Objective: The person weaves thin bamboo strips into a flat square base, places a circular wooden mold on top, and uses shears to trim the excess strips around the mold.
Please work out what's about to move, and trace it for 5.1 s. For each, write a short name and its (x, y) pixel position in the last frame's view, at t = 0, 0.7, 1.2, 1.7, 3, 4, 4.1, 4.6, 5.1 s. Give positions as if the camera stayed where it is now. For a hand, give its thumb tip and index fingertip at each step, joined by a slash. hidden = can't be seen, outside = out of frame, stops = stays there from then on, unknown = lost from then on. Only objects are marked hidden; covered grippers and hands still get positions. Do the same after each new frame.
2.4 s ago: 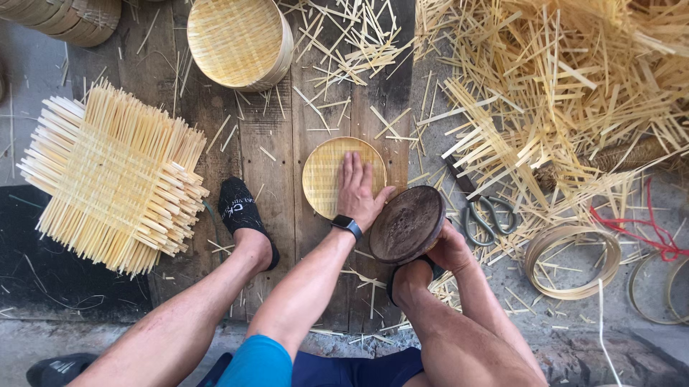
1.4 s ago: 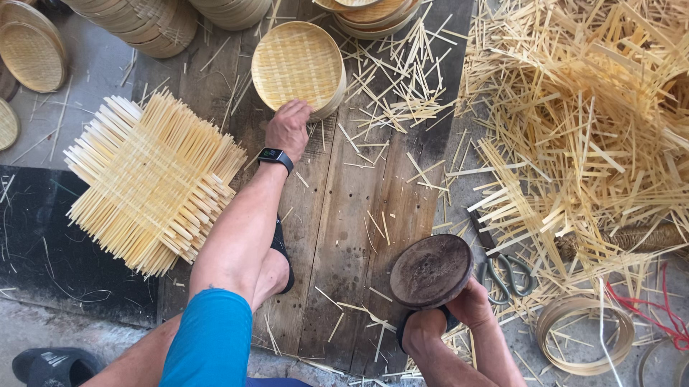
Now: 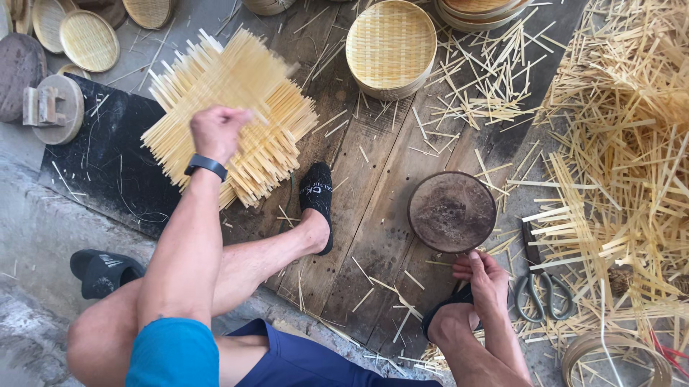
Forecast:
woven bamboo mat: (231, 91) (234, 29) (467, 206) (468, 210) stops
thin bamboo hoop: hidden hidden hidden hidden outside (574, 281) (548, 265) (463, 300) (467, 235)
left hand: (243, 113)/(238, 120) (206, 74)/(212, 85) (454, 294)/(458, 262) (434, 224)/(424, 192) (433, 248)/(461, 225) (546, 212)/(551, 219) (527, 208)/(534, 211) (478, 177)/(465, 233) (449, 167)/(458, 190)
right hand: (474, 252)/(465, 253) (487, 254)/(474, 251) (504, 257)/(502, 250) (490, 253)/(522, 241) (506, 263)/(528, 255) (667, 344)/(647, 330) (644, 311)/(667, 294) (476, 240)/(482, 236) (514, 211)/(515, 200)

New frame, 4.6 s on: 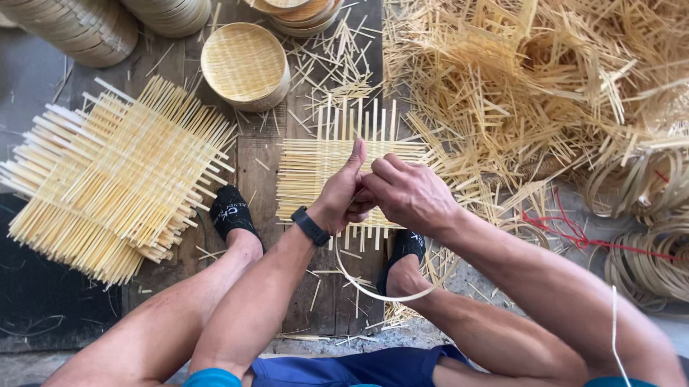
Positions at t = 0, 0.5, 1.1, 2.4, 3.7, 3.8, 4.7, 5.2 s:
woven bamboo mat: (350, 178) (350, 178) (350, 178) (350, 178) (350, 178) (350, 178) (368, 177) (361, 183)
thin bamboo hoop: (385, 247) (365, 193) (364, 187) (361, 182) (359, 187) (360, 185) (365, 185) (358, 189)
left hand: (349, 139)/(361, 191) (322, 141)/(340, 158) (317, 139)/(317, 159) (323, 179)/(318, 174) (323, 181)/(318, 179) (323, 178)/(318, 175) (366, 144)/(362, 147) (358, 144)/(353, 149)
right hand: (370, 192)/(373, 187) (388, 155)/(386, 146) (410, 150)/(417, 178) (398, 180)/(404, 176) (398, 181)/(402, 179) (390, 177)/(400, 167) (374, 145)/(373, 141) (384, 142)/(381, 148)

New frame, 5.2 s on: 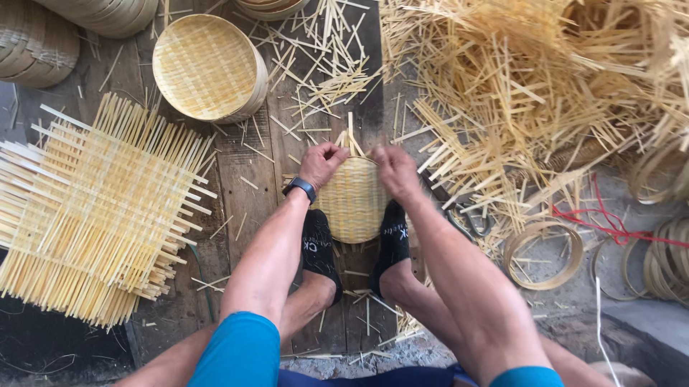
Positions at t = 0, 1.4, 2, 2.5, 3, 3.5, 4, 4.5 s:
large metal shears: (463, 217) (450, 234) (417, 201) (424, 195) (422, 194) stops
left hand: (348, 150)/(343, 154) (385, 217)/(365, 172) (381, 205)/(350, 169) (379, 220)/(362, 174) (380, 218)/(348, 173) (369, 234)/(370, 181) (354, 242)/(380, 192) (379, 220)/(358, 175)
right hand: (376, 148)/(373, 154) (444, 250)/(462, 245) (421, 207)/(436, 197) (435, 198)/(445, 183) (426, 202)/(444, 184) (426, 197)/(437, 183) (417, 195)/(428, 172) (414, 195)/(432, 175)

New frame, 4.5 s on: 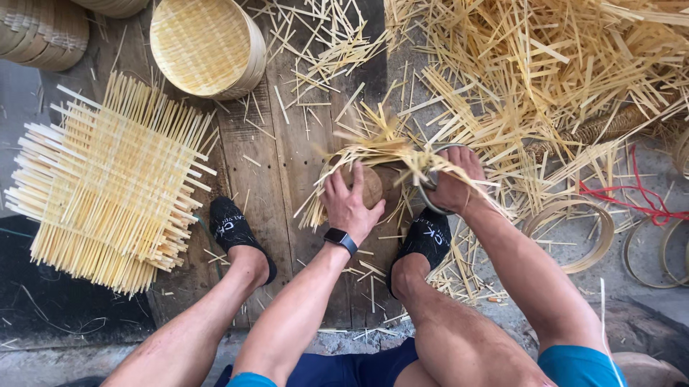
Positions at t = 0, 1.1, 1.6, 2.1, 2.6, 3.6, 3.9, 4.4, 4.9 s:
thin bamboo hoop: hidden hidden hidden (353, 191) (352, 193) (365, 198) (363, 199) (361, 200) (362, 180)
large metal shears: (424, 175) (414, 172) (409, 176) (412, 179) (418, 179) (485, 154) stops
left hand: (383, 204)/(358, 158) (381, 203)/(371, 165) (379, 204)/(351, 160) (367, 218)/(365, 163) (364, 222)/(375, 183) (369, 157)/(362, 154) (349, 152)/(340, 144) (327, 191)/(322, 186) (347, 207)/(350, 207)
right hand: (420, 178)/(441, 156) (421, 180)/(434, 157) (424, 182)/(437, 166) (423, 181)/(438, 168) (425, 181)/(440, 172) (397, 184)/(402, 183) (395, 194)/(403, 190) (394, 202)/(396, 199) (397, 197)/(395, 201)

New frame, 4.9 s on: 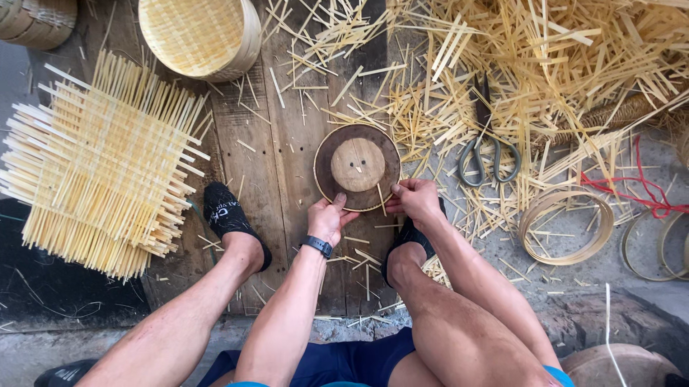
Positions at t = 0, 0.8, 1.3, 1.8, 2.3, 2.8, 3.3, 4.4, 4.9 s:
dark round wooden mold: (357, 167) (380, 167) (412, 191) (409, 204) (414, 202) (411, 201) (358, 164) (351, 153) hidden
woven bamboo mat: hidden (376, 153) (330, 162) (340, 151) (181, 14) (189, 17) (208, 13) stops
thin bamboo hoop: (357, 167) (376, 154) (330, 162) (340, 151) (181, 14) (189, 17) (208, 13) stops
woven bamboo mat: (110, 156) (110, 156) (110, 156) (110, 156) (110, 156) (110, 156) (110, 156) outside (350, 143)
left hand: (342, 194)/(345, 195) (362, 165)/(358, 148) (290, 174)/(295, 169) (313, 188)/(325, 181) (212, 69)/(220, 64) (231, 70)/(223, 55) (323, 158)/(316, 143) (107, 169)/(101, 144) (353, 209)/(346, 187)
right hand: (393, 185)/(391, 189) (375, 188)/(395, 166) (441, 201)/(422, 190) (438, 216)/(417, 197) (445, 210)/(424, 194) (439, 208)/(422, 196) (413, 169)/(388, 180) (400, 181)/(392, 182) (421, 178)/(419, 172)

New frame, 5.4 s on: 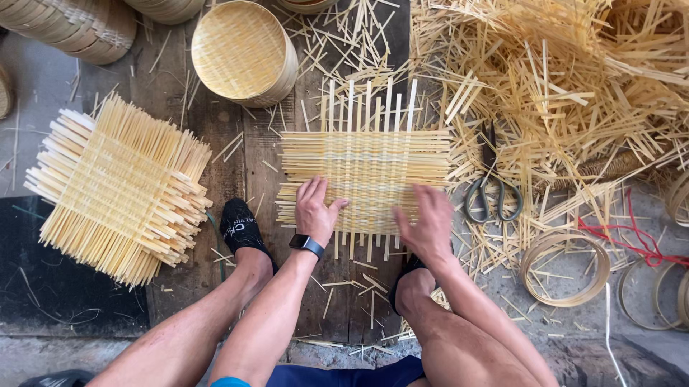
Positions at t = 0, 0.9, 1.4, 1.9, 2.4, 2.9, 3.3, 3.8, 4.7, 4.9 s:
thin bamboo hoop: (565, 268) (565, 268) (549, 274) (552, 279) (486, 242) (390, 273) (387, 289) (369, 297) (356, 198) (360, 210)
left hand: (346, 203)/(324, 180) (357, 223)/(368, 187) (354, 226)/(365, 187) (351, 226)/(361, 188) (400, 206)/(400, 186) (348, 184)/(357, 193) (321, 181)/(340, 195) (322, 157)/(335, 215) (303, 134)/(296, 157) (317, 144)/(316, 165)
right hand: (397, 211)/(415, 186) (468, 213)/(483, 202) (514, 267)/(523, 269) (526, 285)/(529, 288) (530, 294)/(517, 293) (387, 196)/(388, 177) (355, 207)/(366, 197) (354, 214)/(346, 209) (424, 132)/(437, 171) (415, 139)/(430, 178)

